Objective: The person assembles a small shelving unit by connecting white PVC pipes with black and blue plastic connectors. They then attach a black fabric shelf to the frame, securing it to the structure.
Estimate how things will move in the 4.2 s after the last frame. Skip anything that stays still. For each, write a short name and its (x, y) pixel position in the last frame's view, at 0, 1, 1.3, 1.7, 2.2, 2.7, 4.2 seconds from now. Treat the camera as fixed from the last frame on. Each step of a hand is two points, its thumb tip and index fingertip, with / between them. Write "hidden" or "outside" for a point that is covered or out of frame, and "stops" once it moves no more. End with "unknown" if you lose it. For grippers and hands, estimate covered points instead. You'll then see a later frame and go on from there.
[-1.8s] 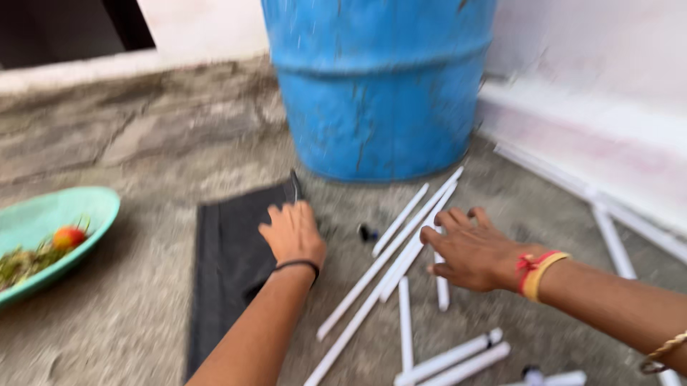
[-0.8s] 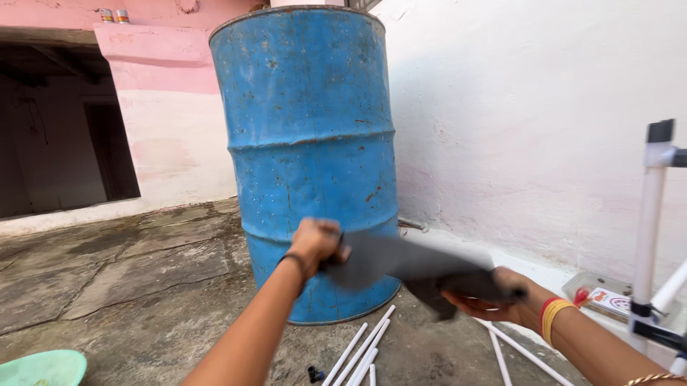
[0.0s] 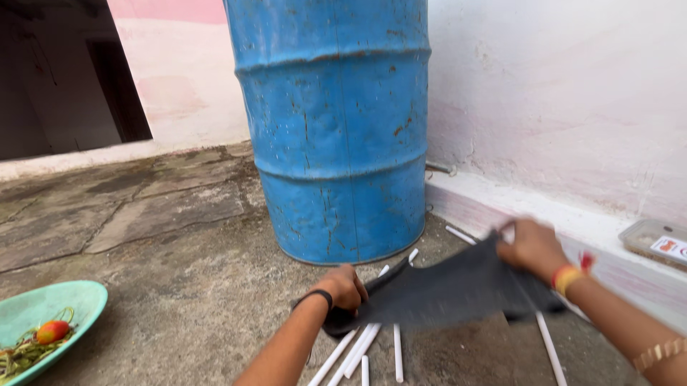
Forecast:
black fabric shelf: (451, 289) (403, 318) (403, 318) (403, 318) (403, 318) (382, 343) (473, 308)
long white PVC pipe: (549, 345) (527, 344) (487, 269) (439, 179) (488, 240) (465, 362) (573, 292)
left hand: (355, 306)/(368, 300) (459, 322)/(436, 307) (466, 245)/(438, 243) (408, 127)/(410, 135) (415, 207)/(426, 224) (344, 358)/(350, 341) (434, 335)/(415, 314)
right hand: (499, 246)/(500, 230) (522, 361)/(540, 376) (476, 308)/(499, 318) (481, 245)/(492, 239) (435, 209)/(445, 230) (428, 366)/(465, 361) (515, 259)/(529, 281)

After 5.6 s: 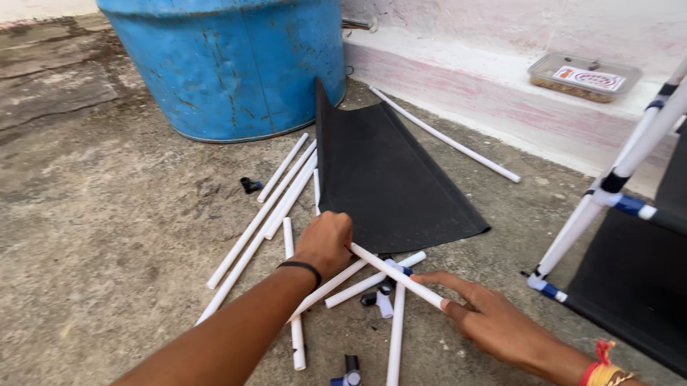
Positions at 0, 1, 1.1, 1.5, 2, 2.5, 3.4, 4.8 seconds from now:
black fabric shelf: (386, 182) (386, 176) (389, 175) (393, 173) (387, 176) (388, 180) (387, 171) (402, 152)
long white PVC pipe: (440, 302) (420, 315) (417, 311) (412, 308) (408, 310) (409, 305) (386, 306) (439, 293)
left hand: (341, 242)/(345, 243) (330, 247)/(339, 237) (329, 251)/(338, 239) (328, 260)/(333, 241) (320, 257)/(335, 242) (320, 261)/(334, 247) (325, 257)/(326, 228) (397, 228)/(395, 206)
right hand: (441, 305)/(425, 288) (429, 315)/(415, 302) (427, 312)/(414, 301) (422, 308)/(407, 300) (424, 314)/(412, 309) (427, 312)/(413, 304) (395, 314)/(390, 325) (419, 237)/(408, 254)

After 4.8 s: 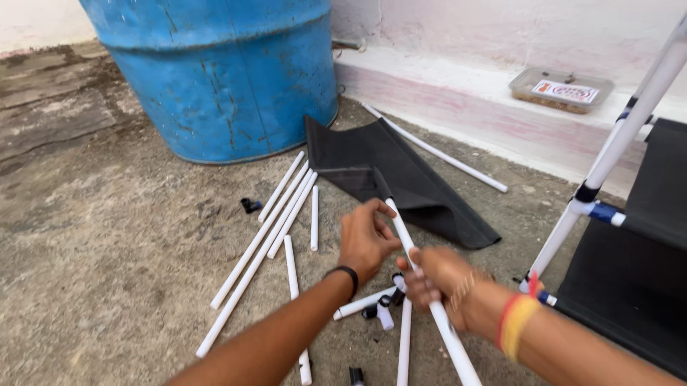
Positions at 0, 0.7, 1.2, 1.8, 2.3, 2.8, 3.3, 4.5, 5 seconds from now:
black fabric shelf: (392, 177) (395, 173) (420, 169) (411, 182) (361, 126) outside outside (332, 144) (333, 208)
long white PVC pipe: (435, 306) (409, 276) (409, 248) (425, 290) (394, 207) (402, 96) outside (268, 125) (274, 194)
left hand: (392, 242)/(391, 222) (366, 192)/(375, 206) (376, 156)/(379, 179) (395, 211)/(403, 209) (370, 146)/(381, 164) (369, 40)/(388, 62) outside/(404, 50) (251, 199)/(249, 210) (243, 238)/(236, 239)
right hand: (415, 251)/(404, 268) (416, 298)/(415, 326) (422, 266)/(421, 295) (396, 226)/(397, 239) (403, 216)/(395, 239) (418, 129)/(409, 164) (405, 37)/(399, 58) (405, 187)/(415, 199) (476, 182)/(494, 174)

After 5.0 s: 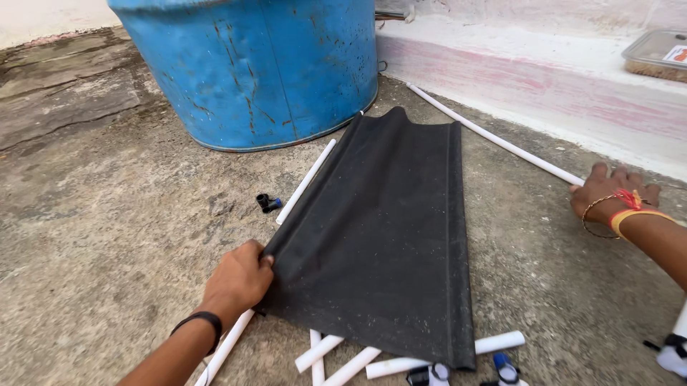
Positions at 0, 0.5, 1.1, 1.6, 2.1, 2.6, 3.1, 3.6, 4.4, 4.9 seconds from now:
black fabric shelf: (381, 236) (381, 185) (381, 185) (381, 185) (381, 185) (381, 185) (351, 224) (347, 232) (349, 228) (353, 228)
long white PVC pipe: (306, 204) (314, 189) hidden hidden hidden hidden hidden hidden hidden hidden
long white PVC pipe: (499, 139) (510, 149) (573, 100) (286, 26) (326, 271) (301, 372) outside outside outside outside
left hand: (268, 258)/(260, 257) (314, 215)/(314, 190) (476, 44)/(482, 49) outside (357, 345)/(363, 343) (393, 303)/(414, 268) outside/(423, 370) outside/(410, 374) outside/(403, 371) outside/(410, 375)
right hand: (573, 187)/(599, 176) (558, 195)/(575, 183) outside unknown

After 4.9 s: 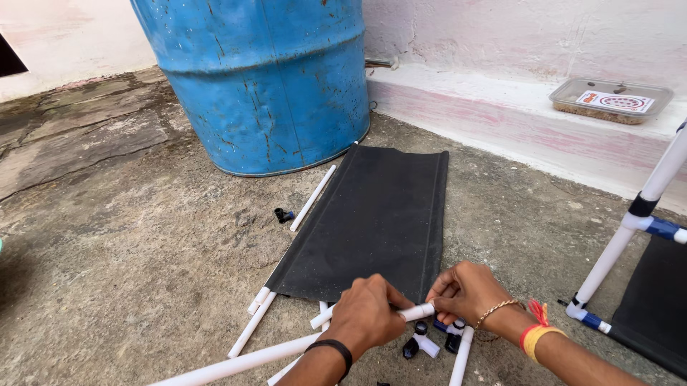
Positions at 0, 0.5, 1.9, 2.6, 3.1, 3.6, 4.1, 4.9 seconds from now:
black fabric shelf: (374, 223) (374, 222) (379, 218) (380, 215) (387, 225) (416, 212) (421, 222) (435, 198)
long white PVC pipe: (252, 359) (294, 369) (315, 353) (293, 364) (419, 306) (319, 354) (194, 352) (363, 260)
left hand: (401, 324)/(411, 312) (403, 325)/(403, 313) (409, 302)/(406, 301) (411, 297)/(409, 300) (418, 303)/(405, 307) (384, 302)/(378, 333) (374, 299)/(352, 325) (345, 280)/(324, 305)
right hand: (435, 305)/(432, 303) (428, 297)/(432, 297) (443, 288)/(442, 290) (438, 286)/(446, 288) (428, 304)/(432, 298) (467, 236)/(471, 250) (437, 264)/(443, 277) (423, 222)/(428, 233)

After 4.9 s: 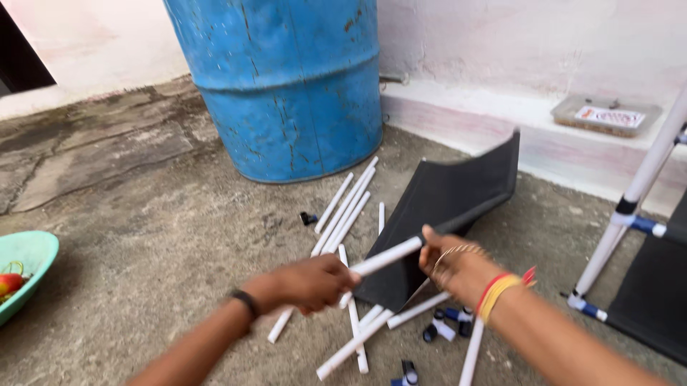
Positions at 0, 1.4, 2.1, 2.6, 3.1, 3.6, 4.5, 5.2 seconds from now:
black fabric shelf: (440, 209) (410, 215) (433, 241) (449, 251) (452, 123) hidden outside outside
long white PVC pipe: (376, 262) (406, 237) (480, 261) (513, 233) (517, 52) hidden outside hidden
left hand: (360, 279)/(342, 300) (364, 219)/(376, 225) (382, 293)/(369, 277) (378, 273)/(367, 266) (363, 175)/(351, 171) unknown
right hand: (429, 231)/(434, 241) (395, 262)/(396, 274) (485, 273)/(483, 304) (535, 276)/(549, 291) (597, 126)/(606, 102) unknown

